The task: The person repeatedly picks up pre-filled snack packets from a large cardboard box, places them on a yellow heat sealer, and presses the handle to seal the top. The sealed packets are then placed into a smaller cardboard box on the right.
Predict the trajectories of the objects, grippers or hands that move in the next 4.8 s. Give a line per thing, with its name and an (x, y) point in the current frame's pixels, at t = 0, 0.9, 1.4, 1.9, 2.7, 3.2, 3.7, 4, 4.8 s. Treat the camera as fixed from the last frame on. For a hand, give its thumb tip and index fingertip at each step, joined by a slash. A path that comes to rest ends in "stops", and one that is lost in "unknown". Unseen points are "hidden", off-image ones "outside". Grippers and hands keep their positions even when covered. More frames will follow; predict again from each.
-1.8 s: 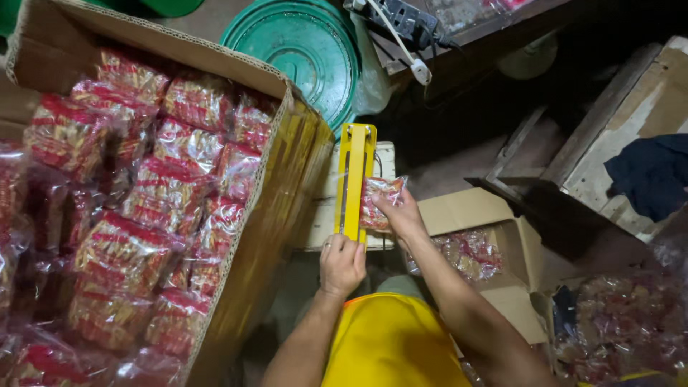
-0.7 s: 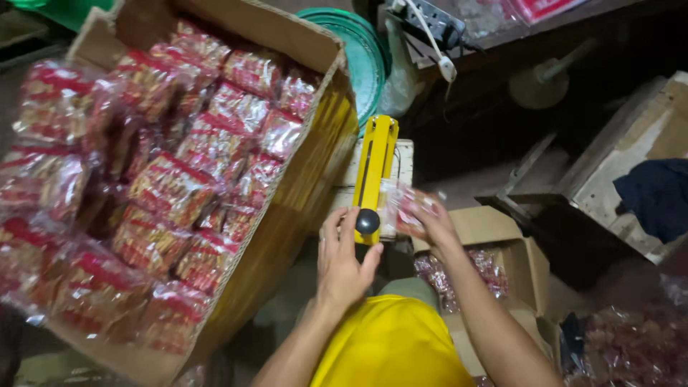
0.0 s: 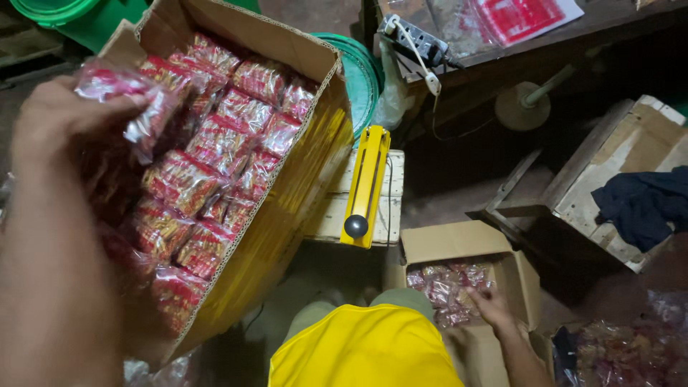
red and clear snack packet: (127, 99) (419, 258) (406, 270) (380, 223) (389, 200) (388, 196) (404, 219) (466, 290) (459, 294)
red and clear snack packet: (169, 77) (169, 77) (169, 77) (169, 77) (169, 77) (169, 77) (169, 77) (169, 77) (207, 51)
left hand: (150, 101)/(104, 94) (398, 255)/(394, 225) (386, 259)/(379, 250) (344, 211)/(344, 213) (369, 234)/(362, 241) (367, 236)/(361, 240) (378, 235)/(354, 208) (199, 98)/(221, 104) (243, 71)/(175, 26)
right hand: (467, 288)/(478, 289) (428, 251)/(416, 228) (417, 261)/(409, 247) (379, 211)/(384, 208) (382, 194)/(389, 193) (384, 188)/(391, 194) (396, 198)/(403, 201) (472, 279)/(476, 280) (437, 233)/(436, 218)

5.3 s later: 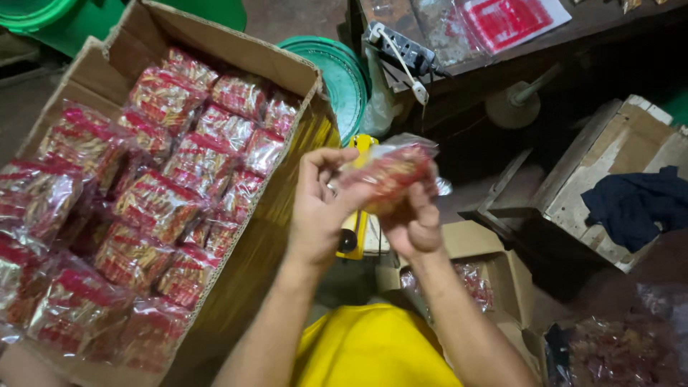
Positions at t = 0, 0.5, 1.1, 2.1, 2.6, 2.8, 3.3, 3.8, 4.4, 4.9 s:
yellow heat sealer handle with black knob: (355, 210) (355, 210) (355, 210) (359, 174) (356, 177) (357, 181) (353, 192) stops
red and clear snack packet: (389, 174) (412, 188) (411, 247) (375, 204) (376, 206) (376, 206) (396, 224) (455, 308) hidden hidden
red and clear snack packet: (38, 196) (38, 196) (38, 196) (38, 196) (38, 196) (38, 196) (38, 196) (40, 197) (268, 190) (393, 250)
left hand: (373, 188)/(338, 153) (375, 191)/(360, 152) (398, 241)/(391, 246) (356, 233)/(350, 244) (358, 239)/(348, 252) (357, 239)/(347, 251) (347, 251)/(327, 227) (23, 181)/outside (303, 216)/(244, 175) (385, 251)/(379, 223)
right hand: (416, 183)/(406, 154) (426, 181)/(417, 165) (416, 237)/(416, 224) (362, 192)/(375, 192) (372, 194)/(382, 195) (371, 196)/(381, 194) (395, 218)/(404, 211) (470, 305)/(499, 301) (346, 290)/(339, 230) (407, 254)/(397, 222)

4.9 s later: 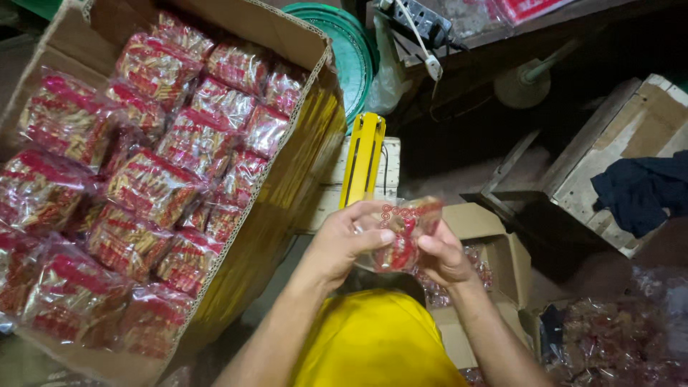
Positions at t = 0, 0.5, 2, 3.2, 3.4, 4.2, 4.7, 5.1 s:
red and clear snack packet: (403, 233) (389, 256) (389, 190) (444, 280) (444, 280) hidden hidden hidden
red and clear snack packet: (67, 121) (67, 121) (67, 121) (101, 116) (90, 124) (401, 217) (406, 234) (391, 271)
left hand: (396, 235)/(389, 205) (364, 250)/(363, 247) (365, 229)/(360, 230) (121, 130)/(52, 111) (121, 132)/(79, 113) (365, 217)/(357, 187) (376, 219)/(373, 207) (368, 261)/(365, 266)
right hand: (417, 238)/(407, 205) (396, 254)/(402, 237) (376, 184)/(387, 183) (455, 263)/(462, 254) (448, 225)/(457, 209) (426, 210)/(407, 179) (420, 236)/(416, 210) (398, 268)/(419, 248)

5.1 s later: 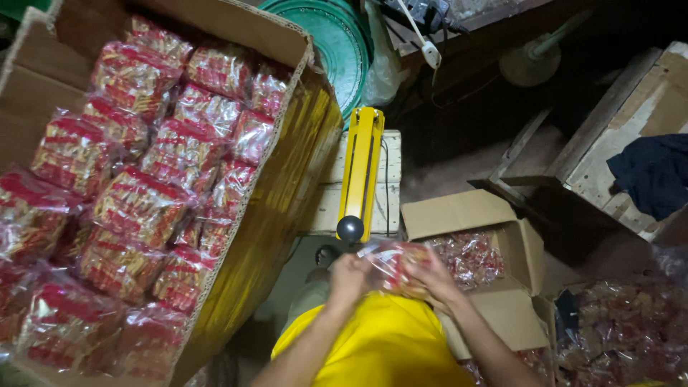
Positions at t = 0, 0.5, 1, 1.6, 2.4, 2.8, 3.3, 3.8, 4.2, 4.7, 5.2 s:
red and clear snack packet: (396, 268) (386, 190) (389, 187) (389, 186) (473, 302) hidden hidden hidden hidden hidden hidden
red and clear snack packet: (140, 207) (140, 207) (140, 207) (140, 207) (140, 207) (171, 216) (390, 235) (396, 238) (383, 259) (389, 179) (391, 180)
left hand: (371, 258)/(369, 262) (341, 181)/(332, 175) (370, 227)/(363, 232) (369, 231)/(362, 232) (154, 240)/(146, 160) (151, 239)/(151, 222) (380, 245)/(359, 226) (371, 231)/(367, 216) (356, 259)/(356, 261) (358, 202)/(352, 202) (372, 224)/(360, 234)
right hand: (402, 265)/(424, 242) (377, 187)/(396, 176) (382, 182)/(399, 172) (377, 178)/(395, 170) (483, 295)/(508, 276) (454, 258)/(463, 241) (404, 231)/(383, 208) (405, 234)/(395, 210) (387, 259)/(396, 253) (381, 176)/(389, 171) (382, 179)/(389, 173)

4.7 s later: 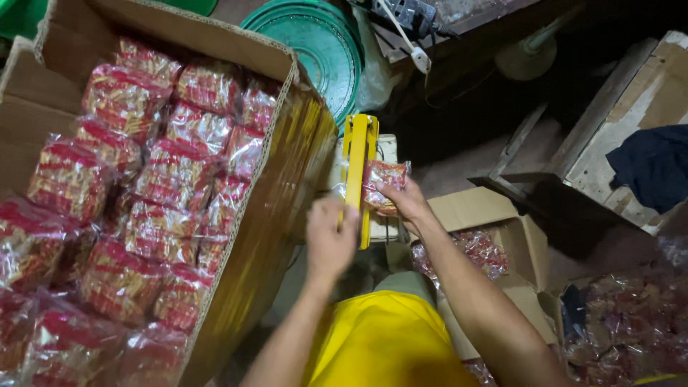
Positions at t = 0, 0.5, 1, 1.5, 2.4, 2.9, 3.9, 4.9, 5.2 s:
red and clear snack packet: (384, 186) (387, 187) (385, 187) (428, 234) (453, 293) hidden hidden hidden hidden
red and clear snack packet: (175, 175) (175, 175) (175, 175) (175, 175) (179, 183) (384, 256) (380, 214) (386, 196) (386, 196)
left hand: (353, 211)/(347, 211) (368, 232)/(357, 242) (367, 236)/(357, 242) (344, 281)/(333, 258) (176, 174)/(155, 189) (372, 273)/(351, 215) (342, 198)/(339, 193) (368, 240)/(359, 248) (365, 242)/(361, 246)
right hand: (376, 183)/(384, 177) (377, 186)/(385, 179) (373, 180)/(384, 171) (438, 232)/(445, 213) (428, 246)/(428, 226) (396, 244)/(380, 216) (365, 210)/(377, 197) (374, 186)/(387, 180) (378, 184)/(389, 179)

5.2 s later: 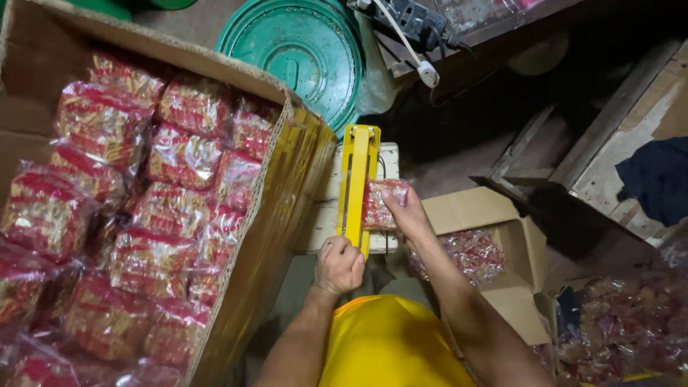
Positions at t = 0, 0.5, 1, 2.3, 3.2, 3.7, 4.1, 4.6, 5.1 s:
yellow heat sealer handle with black knob: (357, 189) (353, 204) stops
red and clear snack packet: (384, 204) (409, 222) (471, 288) hidden hidden hidden hidden hidden hidden
red and clear snack packet: (19, 282) (19, 282) (35, 245) (223, 164) (249, 140) (201, 185) (360, 254) (407, 292) (373, 232)
left hand: (361, 256)/(356, 258) (357, 295)/(329, 265) (50, 254)/(6, 248) (188, 152)/(188, 140) (219, 149)/(258, 80) (177, 148)/(183, 155) (327, 332)/(338, 345) (391, 299)/(383, 280) (338, 224)/(339, 219)
right hand: (376, 194)/(387, 187) (390, 212)/(409, 202) (490, 283)/(494, 283) (336, 300)/(327, 273) (311, 314)/(305, 283) (366, 288)/(357, 259) (434, 269)/(342, 206) (410, 311)/(400, 273) (367, 235)/(378, 214)

